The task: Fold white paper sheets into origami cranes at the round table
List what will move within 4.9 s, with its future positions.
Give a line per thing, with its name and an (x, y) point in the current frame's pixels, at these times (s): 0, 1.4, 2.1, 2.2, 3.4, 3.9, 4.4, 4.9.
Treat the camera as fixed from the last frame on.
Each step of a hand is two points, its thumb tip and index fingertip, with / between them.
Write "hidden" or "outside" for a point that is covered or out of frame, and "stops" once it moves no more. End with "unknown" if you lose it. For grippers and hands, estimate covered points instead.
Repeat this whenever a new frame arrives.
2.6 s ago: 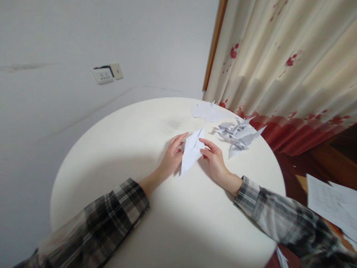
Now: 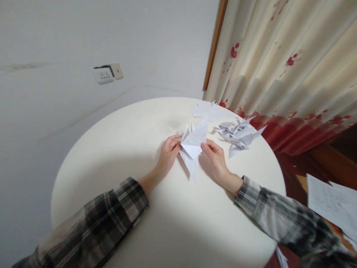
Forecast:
white creased origami paper: (193, 147) (197, 150) (195, 152) (196, 152) (196, 150) (200, 152) (201, 149) (203, 149)
left hand: (184, 143)/(181, 138) (185, 142)/(183, 139) (185, 145)/(186, 145) (184, 145)/(184, 146) (193, 157)/(194, 140) (203, 169)/(198, 150) (190, 161)/(193, 158) (185, 156)/(187, 156)
right hand: (203, 144)/(200, 144) (203, 145)/(204, 148) (204, 148)/(204, 147) (207, 147)/(206, 147) (195, 146)/(193, 144) (196, 147)/(196, 146) (204, 144)/(207, 141) (209, 143)/(211, 141)

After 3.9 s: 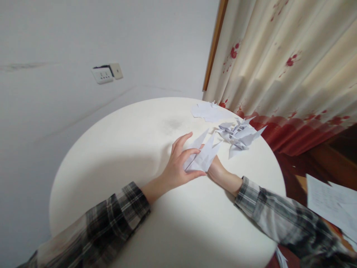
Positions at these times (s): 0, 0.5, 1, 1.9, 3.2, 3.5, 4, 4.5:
white creased origami paper: (202, 156) (203, 153) (205, 152) (190, 153) (184, 156) (184, 156) (182, 156) (183, 162)
left hand: (205, 173)/(200, 154) (193, 165)/(195, 162) (187, 160)/(189, 160) (168, 154)/(172, 152) (178, 156)/(182, 152) (178, 155)/(181, 150) (175, 153)/(176, 148) (179, 157)/(176, 158)
right hand: (198, 150)/(198, 149) (206, 147)/(209, 145) (211, 146)/(213, 145) (209, 149)/(207, 146) (193, 164)/(191, 166) (193, 166)/(191, 168) (192, 166)/(189, 168) (188, 175)/(193, 180)

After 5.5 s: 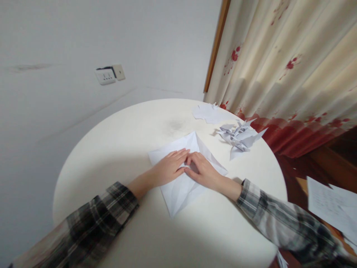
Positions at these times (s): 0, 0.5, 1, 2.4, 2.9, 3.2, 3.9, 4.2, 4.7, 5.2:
white creased origami paper: (184, 171) (184, 172) (186, 171) (151, 125) (178, 139) (168, 137) (129, 134) (128, 134) (129, 133) (118, 136)
white paper crane: (226, 136) (226, 136) (226, 136) (226, 136) (226, 136) (226, 136) (224, 141) (221, 142) (200, 146) (196, 147)
left hand: (186, 168)/(191, 155) (181, 161)/(180, 147) (177, 158)/(175, 146) (141, 133)/(138, 130) (173, 158)/(175, 151) (172, 157)/(171, 145) (151, 145)/(142, 139) (150, 145)/(141, 138) (151, 145)/(144, 138) (150, 141)/(141, 134)
right hand: (186, 170)/(186, 166) (190, 169)/(189, 152) unknown

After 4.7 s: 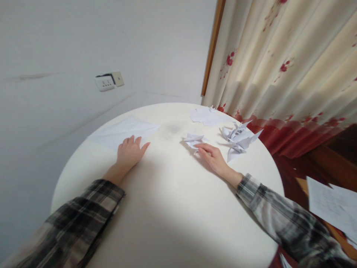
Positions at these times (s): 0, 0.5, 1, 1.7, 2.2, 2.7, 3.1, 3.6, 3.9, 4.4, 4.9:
white creased origami paper: (124, 132) (112, 134) (113, 131) stops
white paper crane: (195, 142) (191, 143) (184, 143) (184, 150) (183, 148) (183, 150) (183, 151) (182, 148) stops
left hand: (147, 144)/(140, 138) (145, 140)/(137, 134) (179, 145)/(179, 136) (180, 151)/(178, 149) (178, 149)/(177, 149) (177, 151)/(180, 151) (177, 151)/(180, 153) (175, 149)/(177, 148) (174, 150)/(177, 148) (175, 150)/(176, 145) (176, 146)/(172, 141)
right hand: (199, 150)/(194, 147) (197, 151)/(192, 149) (194, 150)/(189, 148) (194, 151)/(192, 147) (196, 151)/(189, 147) (195, 152)/(190, 149) (196, 152)/(191, 151) (198, 150)/(194, 149) (191, 156)/(191, 147) (192, 154)/(190, 154) (193, 153)/(191, 153)

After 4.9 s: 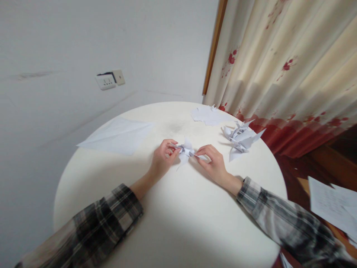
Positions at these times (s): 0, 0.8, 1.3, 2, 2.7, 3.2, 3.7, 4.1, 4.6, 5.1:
white paper crane: (186, 152) (180, 148) (185, 155) (189, 150) (186, 146) (180, 156) (181, 156) (183, 156) (186, 158) (183, 152)
left hand: (180, 150)/(176, 145) (180, 149)/(177, 149) (182, 152)/(181, 148) (184, 152)/(180, 151) (167, 143)/(174, 137) (175, 146)/(175, 149) (183, 150)/(187, 151) (181, 150)/(188, 153) (185, 166)/(192, 162) (181, 155)/(186, 155)
right hand: (197, 158)/(195, 157) (203, 154)/(198, 154) (200, 159)/(191, 154) (204, 156)/(195, 147) (204, 160)/(196, 149) (200, 165)/(191, 154) (199, 163)/(192, 150) (201, 158)/(196, 146) (200, 159)/(195, 147) (200, 159)/(200, 145)

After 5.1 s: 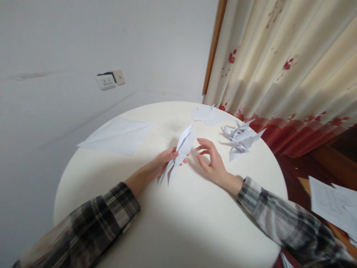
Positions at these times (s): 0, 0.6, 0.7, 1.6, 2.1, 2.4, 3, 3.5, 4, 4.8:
white paper crane: (181, 151) (182, 147) (182, 147) (180, 157) (181, 162) (181, 159) (188, 154) (185, 151) stops
left hand: (179, 153)/(185, 154) (180, 149)/(180, 151) (180, 149)/(179, 151) (184, 156)/(179, 155) (186, 160)/(181, 158) (182, 154)/(184, 155) (186, 166)/(190, 160) (187, 163)/(190, 156) (187, 165)/(188, 159) (188, 166)/(187, 160)
right hand: (198, 157)/(199, 143) (197, 157)/(196, 146) (197, 158)/(196, 146) (196, 161)/(191, 149) (194, 163)/(191, 163) (196, 161)/(198, 161) (200, 158)/(204, 159) (198, 158)/(198, 161) stops

